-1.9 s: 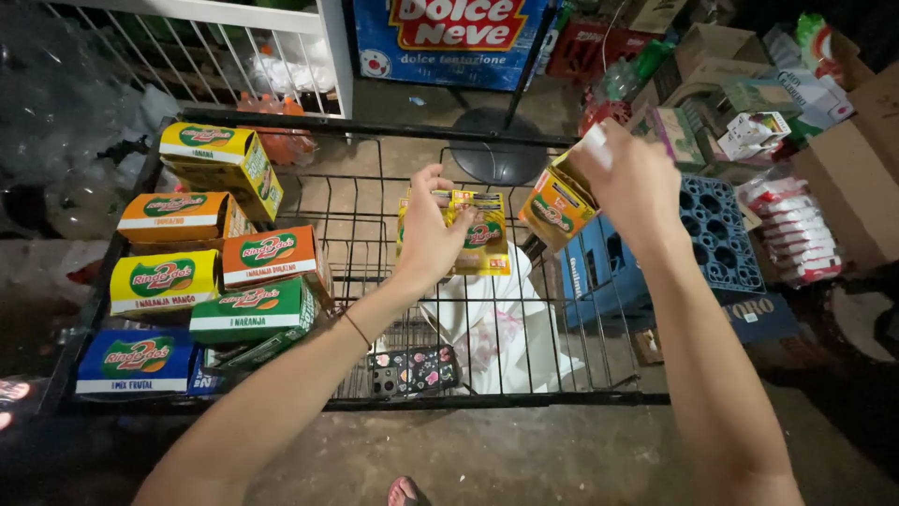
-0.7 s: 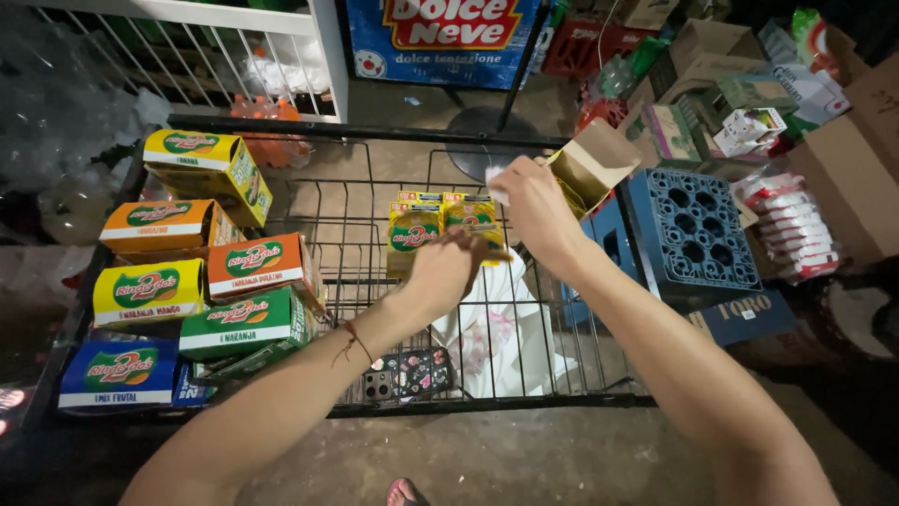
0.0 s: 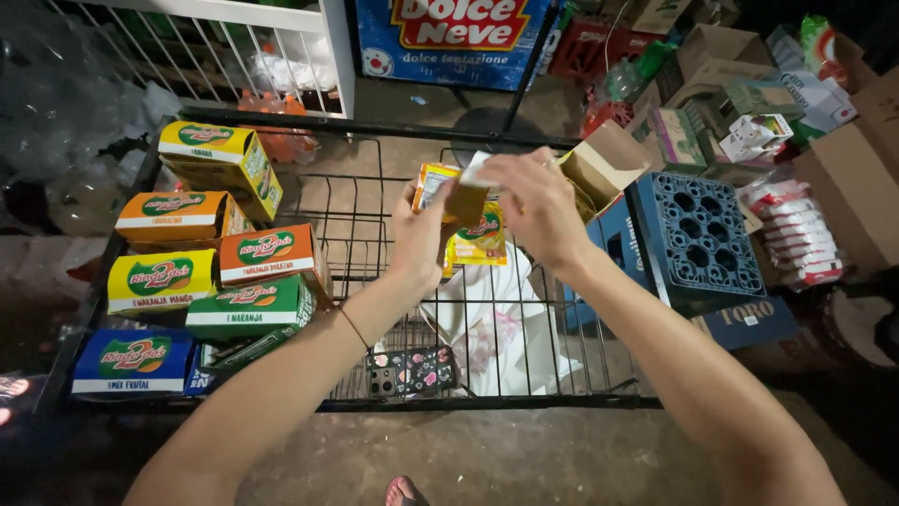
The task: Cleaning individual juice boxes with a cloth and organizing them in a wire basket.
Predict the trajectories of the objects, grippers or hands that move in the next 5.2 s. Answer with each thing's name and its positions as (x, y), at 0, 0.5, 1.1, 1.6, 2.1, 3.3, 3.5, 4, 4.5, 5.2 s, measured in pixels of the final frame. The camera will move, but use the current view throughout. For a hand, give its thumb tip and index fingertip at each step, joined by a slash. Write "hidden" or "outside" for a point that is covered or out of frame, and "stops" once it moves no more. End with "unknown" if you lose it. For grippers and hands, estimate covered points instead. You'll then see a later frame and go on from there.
white cloth: (478, 169) (449, 174) (424, 192) (451, 172) (436, 183) (467, 149) (443, 171) (464, 151) (478, 157) (496, 165)
yellow juice sachet: (452, 197) (443, 197) (428, 166) (417, 160) (440, 166) (446, 183) (461, 181) (460, 195) (475, 174) (423, 163)
left hand: (459, 188)/(443, 186) (437, 178)/(444, 184) (399, 180)/(437, 177) (395, 167)/(423, 165) (400, 175)/(449, 164) (414, 162)/(463, 157) (403, 166)/(473, 161) (415, 174)/(483, 174) (476, 179)/(427, 143) (424, 153)/(432, 164)
right hand: (506, 185)/(473, 176) (476, 202)/(445, 187) (448, 238)/(418, 226) (472, 212)/(447, 183) (421, 285)/(414, 203) (435, 247)/(447, 163) (426, 287)/(425, 193) (441, 243)/(464, 155) (489, 188)/(478, 188) (504, 173)/(500, 150)

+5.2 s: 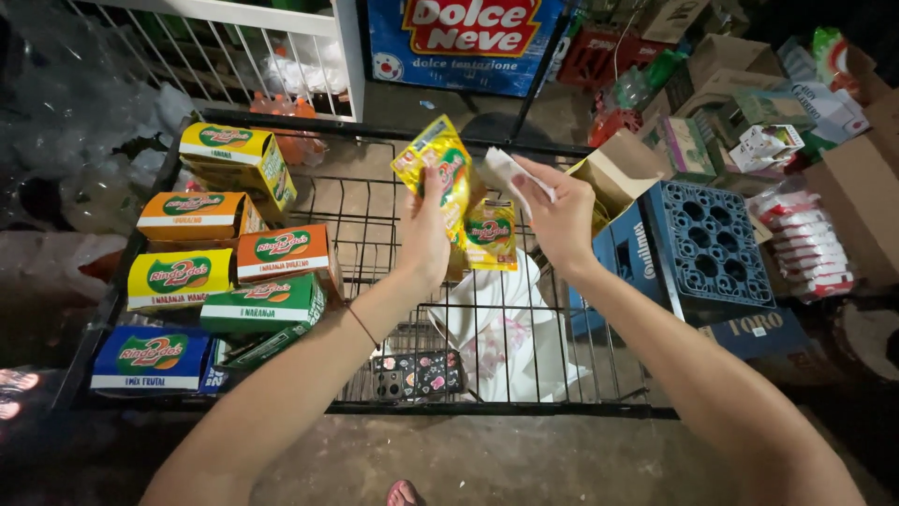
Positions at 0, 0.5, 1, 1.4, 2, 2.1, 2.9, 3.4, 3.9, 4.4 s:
white cloth: (508, 171) (444, 210) (473, 166) (448, 186) (472, 157) (454, 171) (480, 153) hidden hidden hidden
yellow juice sachet: (437, 169) (425, 165) (431, 162) (460, 168) (451, 184) (470, 181) (480, 214) (481, 202) (501, 221) (625, 135)
left hand: (439, 159)/(445, 170) (406, 161)/(429, 162) (416, 160)/(440, 153) (412, 172)/(464, 161) (415, 173)/(472, 161) (408, 178)/(479, 166) (451, 177)/(503, 176) (486, 187)/(449, 177) (506, 207)/(489, 178) (486, 192)/(461, 159)
right hand: (517, 180)/(513, 157) (455, 250)/(425, 234) (488, 208)/(466, 178) (463, 230)/(435, 204) (482, 211)/(461, 170) (463, 225)/(440, 190) (512, 190)/(503, 153) (555, 171)/(523, 163) (498, 239)/(504, 223) (637, 129)/(643, 132)

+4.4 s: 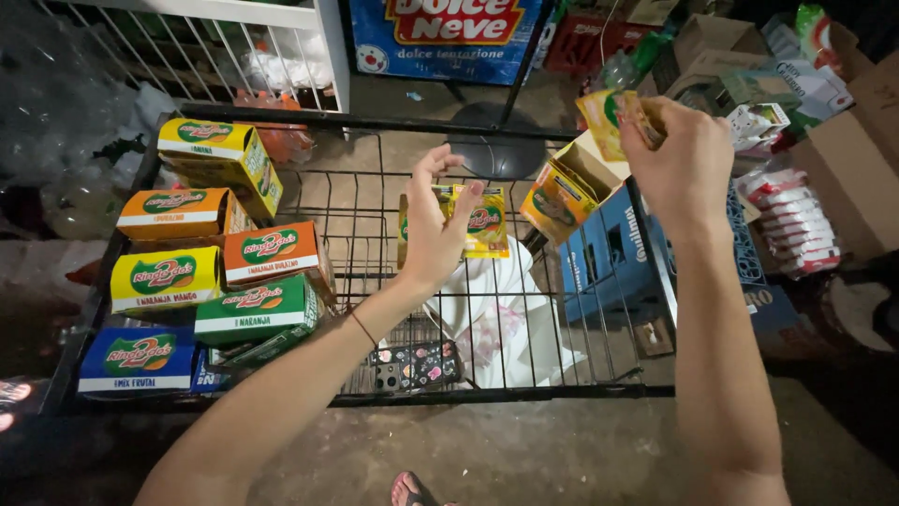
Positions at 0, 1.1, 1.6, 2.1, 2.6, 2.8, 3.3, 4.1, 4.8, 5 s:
white cloth: hidden hidden (521, 189) (498, 154) (443, 185) (435, 203) (460, 166) (461, 159) (445, 169) (461, 150)
yellow juice sachet: (419, 225) (419, 225) (431, 222) (449, 185) (425, 166) (427, 171) (414, 174) (435, 166) (473, 183) (471, 184)
left hand: (477, 183)/(451, 151) (460, 254)/(445, 184) (445, 253)/(435, 202) (455, 178)/(449, 163) (409, 155)/(426, 158) (405, 167)/(424, 174) (384, 156)/(428, 148) (408, 155)/(462, 148) (403, 168)/(483, 174) (415, 167)/(490, 167)
right hand: (627, 117)/(633, 120) (530, 154)/(555, 118) (548, 196)/(501, 155) (530, 168)/(502, 154) (462, 225)/(436, 217) (458, 245)/(431, 250) (478, 207)/(445, 189) (476, 208)/(447, 174) (444, 259)/(429, 193) (449, 236)/(439, 169)

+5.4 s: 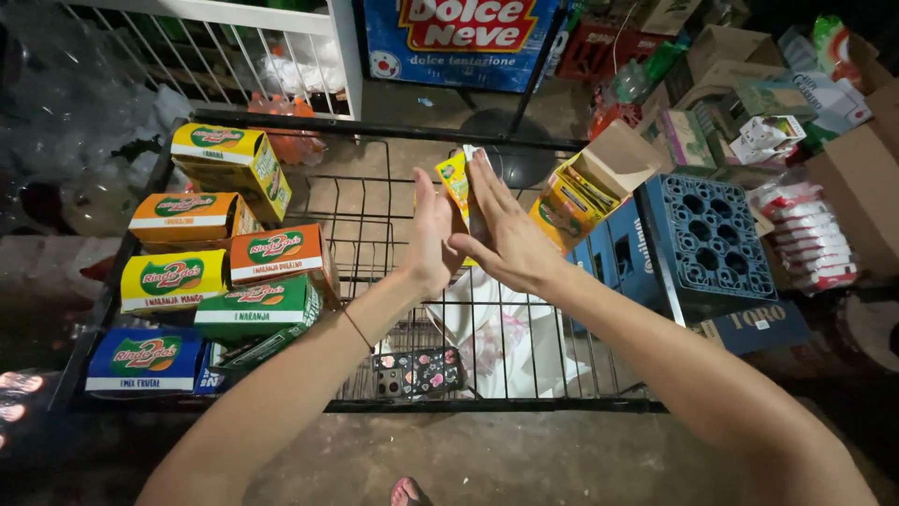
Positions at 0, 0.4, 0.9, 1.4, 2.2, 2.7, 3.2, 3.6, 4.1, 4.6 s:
white cloth: (473, 153) (499, 172) (528, 192) (515, 161) (468, 180) (461, 183) (494, 160) (467, 184) (497, 159) (512, 173)
yellow juice sachet: (458, 190) (470, 169) (469, 178) (441, 164) (421, 153) (448, 159) (454, 178) (474, 191) (483, 221) (472, 205)
left hand: (414, 172)/(472, 160) (467, 170)/(452, 137) (487, 182)/(470, 180) (438, 153)/(445, 158) (400, 162)/(418, 155) (426, 169)/(450, 164) (417, 157)/(464, 155) (417, 168)/(481, 173) (446, 167)/(502, 174) (477, 202)/(465, 182)
right hand: (448, 242)/(468, 161) (489, 206)/(476, 178) (490, 185)/(494, 174) (527, 159)/(531, 153) (476, 218)/(442, 194) (472, 228)/(434, 203) (496, 205)/(462, 164) (477, 231)/(435, 193) (505, 199)/(475, 157) (539, 168)/(501, 143)

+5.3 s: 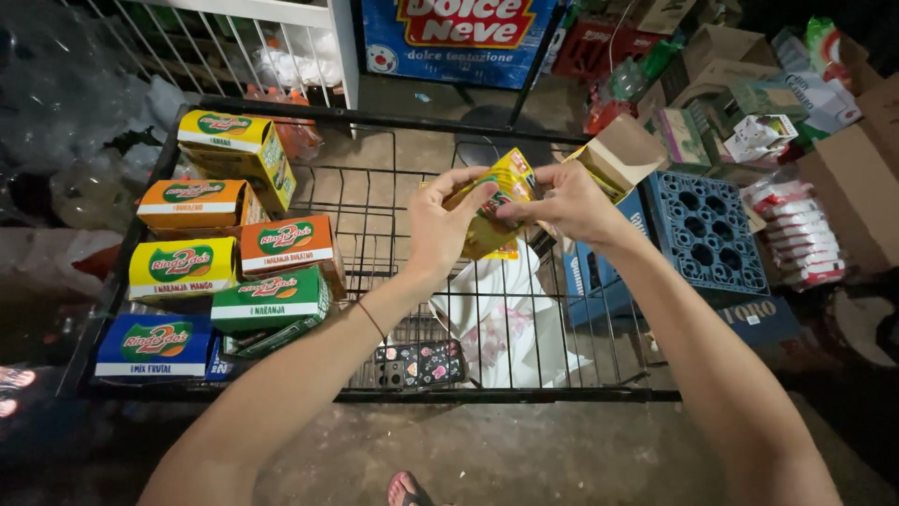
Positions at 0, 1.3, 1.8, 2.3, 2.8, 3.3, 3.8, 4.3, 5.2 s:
white cloth: hidden hidden (559, 177) (526, 184) (509, 159) (548, 117) (491, 160) (479, 162) (477, 164)
yellow juice sachet: (489, 221) (489, 221) (489, 221) (495, 223) (499, 219) (498, 183) (490, 198) (436, 163) (429, 169)
left hand: (501, 185)/(492, 168) (469, 176)/(471, 164) (502, 266)/(502, 220) (481, 267)/(505, 243) (490, 266)/(496, 247) (488, 195)/(472, 184) (487, 207)/(469, 184) (424, 165)/(444, 163) (404, 162)/(439, 156)
right hand: (485, 217)/(497, 196) (602, 178)/(599, 177) (529, 184)/(537, 114) (551, 190)/(507, 154) (542, 166)/(509, 141) (571, 139)/(547, 138) (500, 185)/(481, 167) (491, 206)/(454, 185) (494, 212)/(456, 179)

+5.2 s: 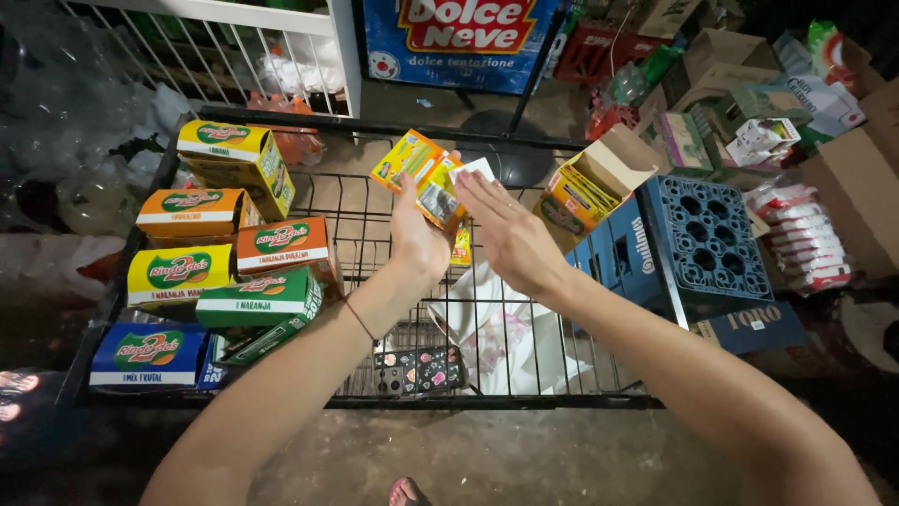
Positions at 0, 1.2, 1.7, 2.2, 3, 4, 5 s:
white cloth: (473, 171) (450, 191) (479, 164) (456, 181) (476, 159) (519, 194) (464, 177)
yellow juice sachet: (423, 179) (457, 178) (456, 186) (488, 195) (462, 189) (461, 184) (424, 170)
left hand: (400, 170)/(436, 164) (413, 171)/(469, 168) (426, 168)/(474, 168) (421, 170)/(488, 181) (423, 176)/(480, 169) (459, 166)/(454, 177) (389, 167)/(431, 168)
right hand: (490, 220)/(453, 187) (470, 243)/(428, 210) (486, 215)/(455, 180) (477, 243)/(432, 207) (475, 210)/(469, 166) (483, 192)/(488, 180) (477, 224)/(449, 194)

